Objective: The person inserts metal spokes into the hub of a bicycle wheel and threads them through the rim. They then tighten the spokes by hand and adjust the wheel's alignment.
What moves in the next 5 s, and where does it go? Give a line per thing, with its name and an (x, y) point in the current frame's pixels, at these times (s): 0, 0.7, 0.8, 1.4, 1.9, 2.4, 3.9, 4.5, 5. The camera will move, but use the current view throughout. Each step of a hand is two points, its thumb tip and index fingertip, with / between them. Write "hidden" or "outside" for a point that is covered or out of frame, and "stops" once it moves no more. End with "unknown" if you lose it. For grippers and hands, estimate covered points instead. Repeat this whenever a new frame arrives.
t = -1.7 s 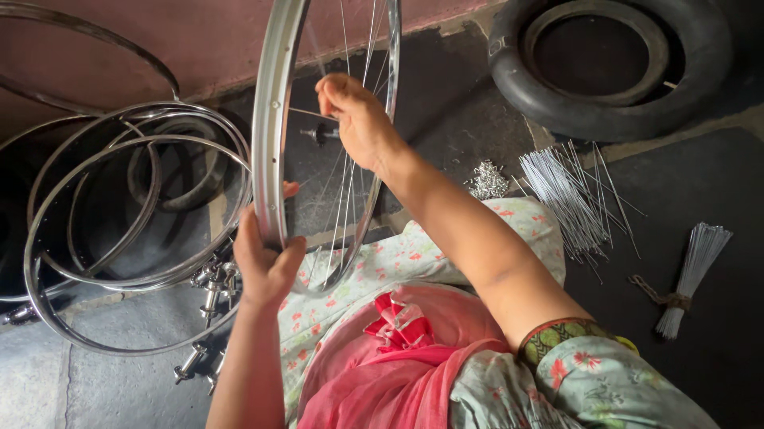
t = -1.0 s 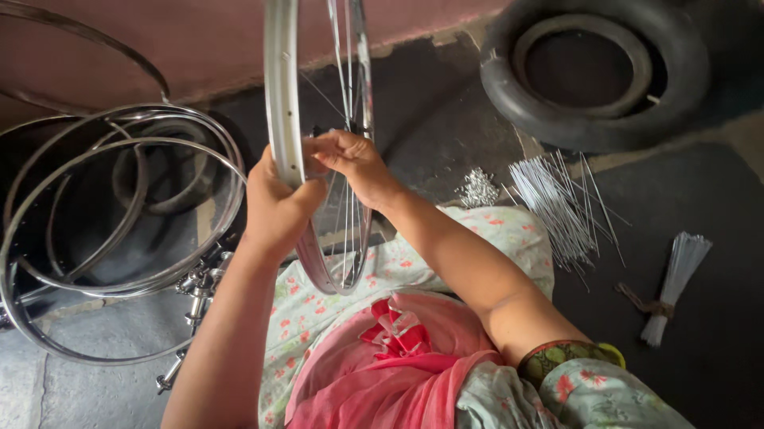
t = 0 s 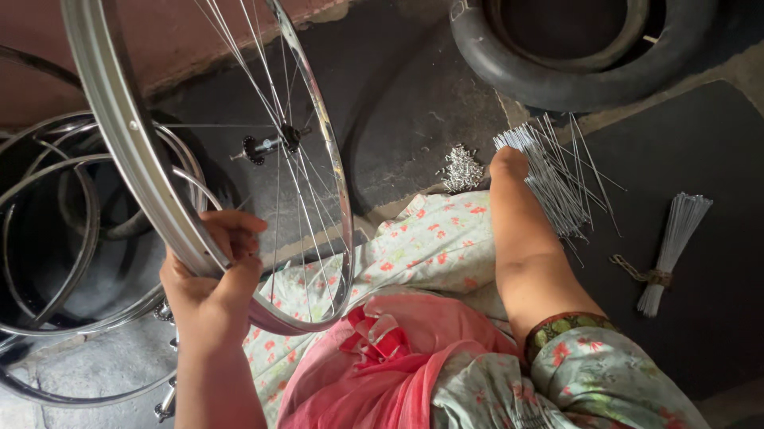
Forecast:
silver spoked bicycle wheel: (245, 145) (257, 140) (257, 140) (264, 134) (308, 121) (320, 120) (304, 132) (299, 140) (291, 137)
left hand: (250, 263)/(225, 251) (271, 267)/(262, 238) (269, 268)/(261, 238) (292, 219)/(288, 199) (407, 175)/(368, 134) (365, 178)/(375, 172) (366, 181)/(371, 174) (364, 182)/(370, 171) (359, 181)/(367, 169)
right hand: (502, 151)/(501, 154) (482, 139)/(486, 141) (481, 138)/(485, 141) (452, 153)/(449, 148) (396, 268)/(396, 266) (405, 282)/(403, 275) (417, 199)/(404, 186) (371, 189)/(361, 182) (371, 191)/(362, 182)

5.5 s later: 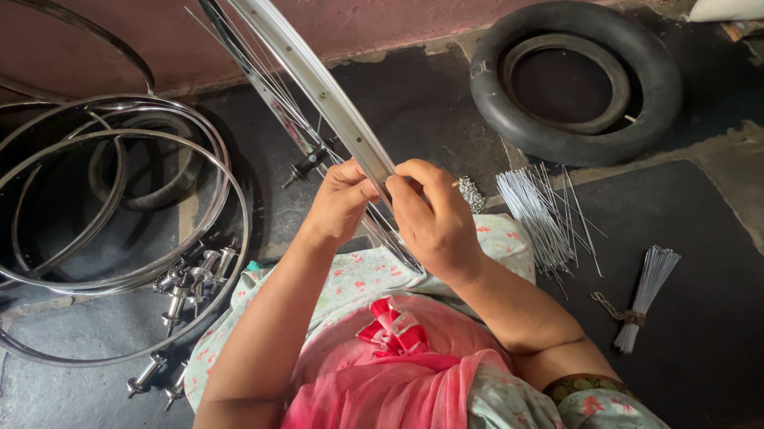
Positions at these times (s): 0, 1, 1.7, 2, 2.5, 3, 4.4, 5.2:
silver spoked bicycle wheel: (325, 137) (325, 133) (323, 128) (323, 128) (321, 129) (320, 128) (344, 130) (344, 129)
right hand: (397, 189)/(391, 176) (407, 186)/(399, 174) (405, 189)/(396, 174) (401, 188)/(394, 177) (397, 187)/(390, 174) (387, 187)/(386, 172) (401, 218)/(390, 186) (405, 223)/(425, 190)

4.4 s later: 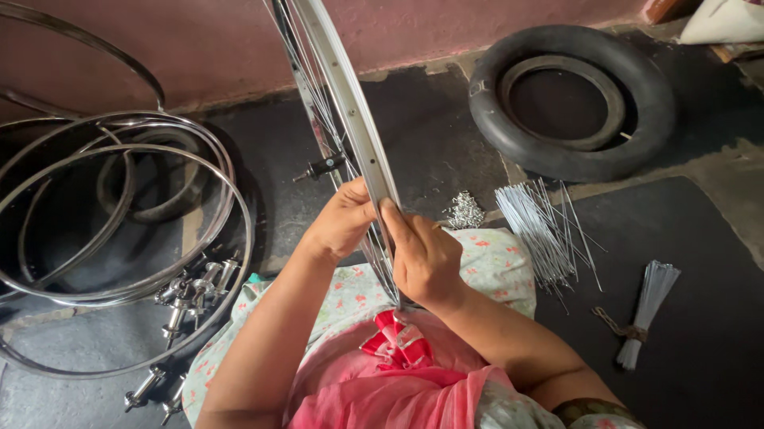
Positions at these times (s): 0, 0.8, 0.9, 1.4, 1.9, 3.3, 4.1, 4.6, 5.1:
silver spoked bicycle wheel: (346, 145) (347, 145) (348, 146) (349, 146) (345, 148) (347, 156) (270, 157) (286, 157) (287, 160)
left hand: (382, 205)/(391, 199) (381, 206)/(391, 204) (379, 205)/(393, 204) (383, 213)/(395, 214) (383, 219)/(395, 223) (375, 211)/(398, 193) (250, 256)/(233, 212) (232, 267)/(223, 228) (243, 272)/(236, 230)
right hand: (401, 231)/(391, 200) (405, 236)/(425, 203) (409, 237)/(428, 203) (410, 248)/(426, 217) (408, 253)/(423, 221) (404, 255)/(424, 224) (352, 224)/(352, 195) (328, 146)/(326, 139) (313, 126)/(290, 95)

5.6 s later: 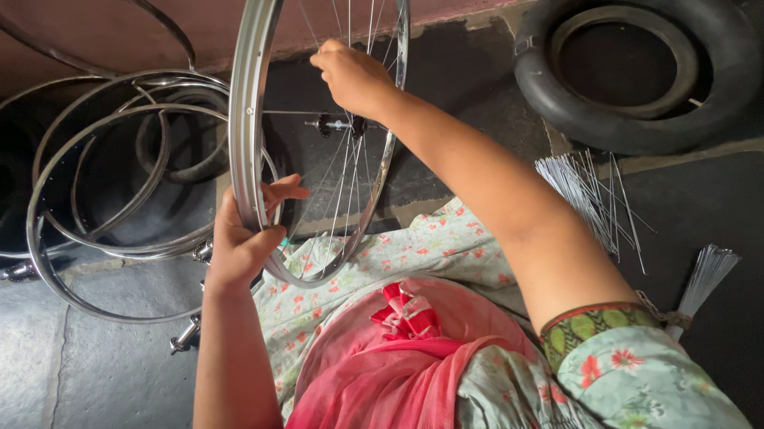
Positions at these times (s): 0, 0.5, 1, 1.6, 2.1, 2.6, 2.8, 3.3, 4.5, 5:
silver spoked bicycle wheel: (320, 123) (321, 124) (332, 123) (327, 122) (318, 127) (325, 129) (323, 127) (332, 114) (305, 127) (308, 125)
left hand: (278, 232)/(272, 194) (284, 212)/(277, 177) (293, 221)/(288, 183) (280, 243)/(273, 215) (274, 245)/(266, 218) (282, 249)/(276, 214) (283, 238)/(277, 198) (327, 211)/(285, 167) (272, 238)/(270, 184) (270, 241)/(275, 193)
right hand: (326, 73)/(314, 62) (328, 136)/(313, 126) (312, 132)/(291, 106) (296, 121)/(306, 75) (326, 130)/(307, 111) (308, 72)/(309, 73) (318, 72)/(312, 79) (325, 123)/(317, 115) (491, 178)/(491, 171) (495, 180)/(497, 183)

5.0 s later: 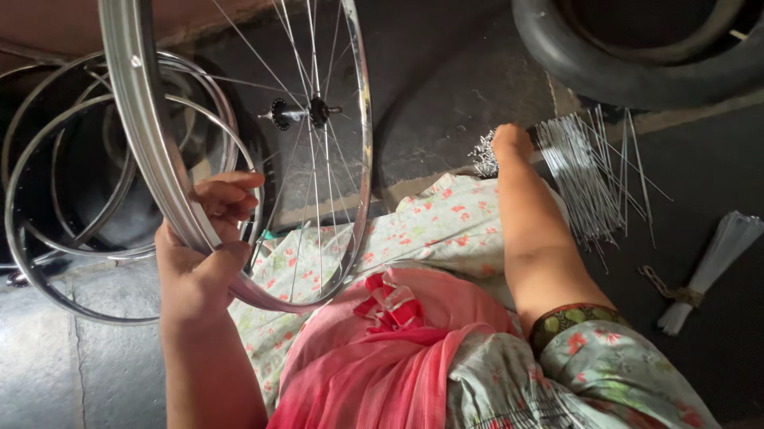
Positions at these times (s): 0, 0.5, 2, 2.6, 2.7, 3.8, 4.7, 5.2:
silver spoked bicycle wheel: (263, 117) (287, 117) (354, 101) (350, 99) (347, 107) (344, 115) (345, 111) (354, 106)
left hand: (239, 251)/(237, 200) (282, 205)/(286, 145) (384, 144)/(397, 149) (382, 127)/(392, 121) (381, 127)/(392, 120) (376, 130)/(388, 126) (375, 129)/(389, 115) (387, 135)/(403, 126)
right hand: (500, 135)/(503, 137) (503, 114)/(503, 111) (410, 269)/(404, 265) (424, 151)/(419, 140) (402, 144)/(391, 137) (377, 157)/(368, 148) (411, 175)/(396, 141) (418, 233)/(436, 207)

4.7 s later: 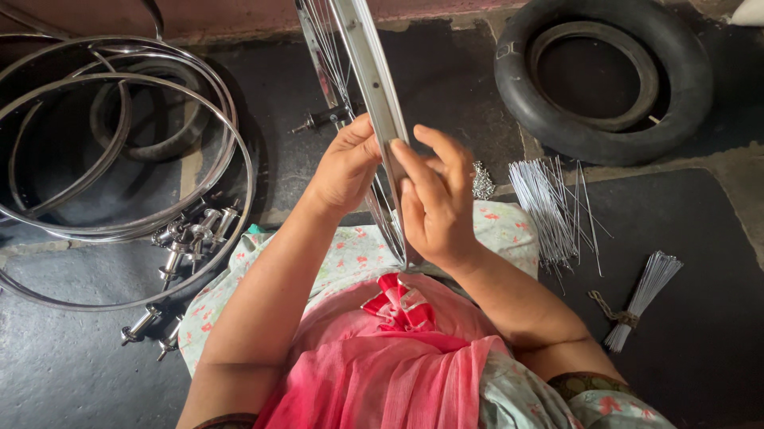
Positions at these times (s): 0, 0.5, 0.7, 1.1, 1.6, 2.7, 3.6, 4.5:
left hand: (383, 139)/(394, 130) (392, 145)/(405, 141) (389, 141)/(406, 142) (386, 147)/(399, 141) (386, 149)/(401, 144) (385, 148)/(409, 135) (390, 137)/(413, 134) (369, 148)/(382, 116)
right hand: (412, 180)/(407, 144) (404, 243)/(427, 215) (402, 246)/(423, 220) (400, 247)/(413, 224) (400, 247)/(411, 225) (399, 251)/(411, 228) (399, 250)/(410, 229) (396, 249)/(417, 213)

